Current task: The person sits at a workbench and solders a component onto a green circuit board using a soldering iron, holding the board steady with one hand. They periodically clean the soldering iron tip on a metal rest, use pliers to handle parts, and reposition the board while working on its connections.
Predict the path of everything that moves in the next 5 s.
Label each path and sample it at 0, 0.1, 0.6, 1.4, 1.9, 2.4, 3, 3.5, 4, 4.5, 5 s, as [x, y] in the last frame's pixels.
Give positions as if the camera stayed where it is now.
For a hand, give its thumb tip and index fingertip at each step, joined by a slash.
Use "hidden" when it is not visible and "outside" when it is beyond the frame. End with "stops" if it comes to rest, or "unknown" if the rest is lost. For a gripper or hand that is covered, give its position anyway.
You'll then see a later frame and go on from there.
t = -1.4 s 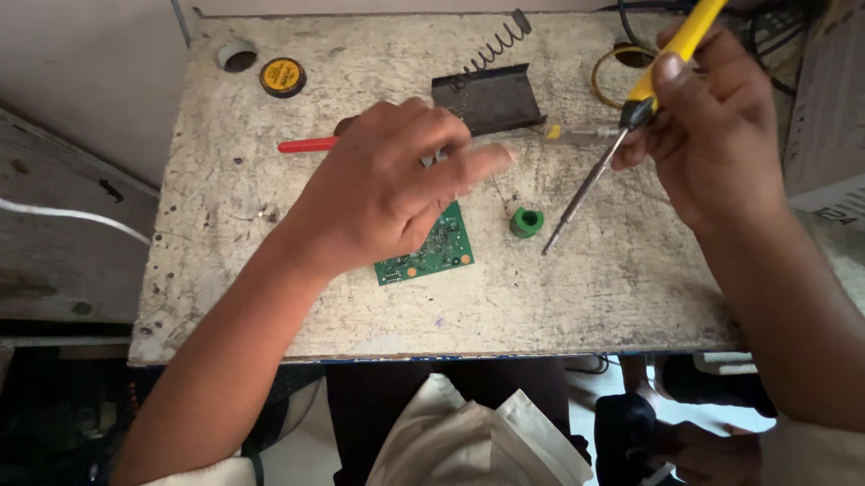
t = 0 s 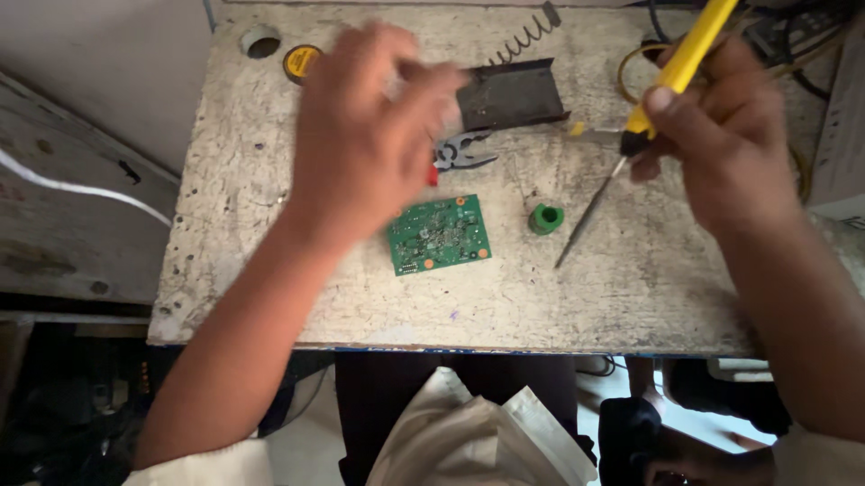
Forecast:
yellow-handled soldering iron: [641, 121] [653, 120] [730, 100] [780, 22] outside [734, 7] outside outside outside [704, 5] [704, 5]
left hand: [454, 104]/[459, 77] [438, 95]/[403, 93] [448, 161]/[424, 140] [430, 159]/[413, 132] [438, 159]/[427, 116] [433, 158]/[419, 117] [426, 163]/[418, 119] [427, 164]/[417, 123] [426, 166]/[416, 125] [427, 167]/[415, 126] [418, 165]/[412, 122]
right hand: [650, 91]/[663, 70] [667, 92]/[677, 71] [790, 88]/[766, 56] [831, 48]/[800, 33] [778, 21]/outside [799, 15]/outside [817, 11]/outside [818, 20]/outside outside [706, 38]/[703, 15] [631, 138]/[622, 95]

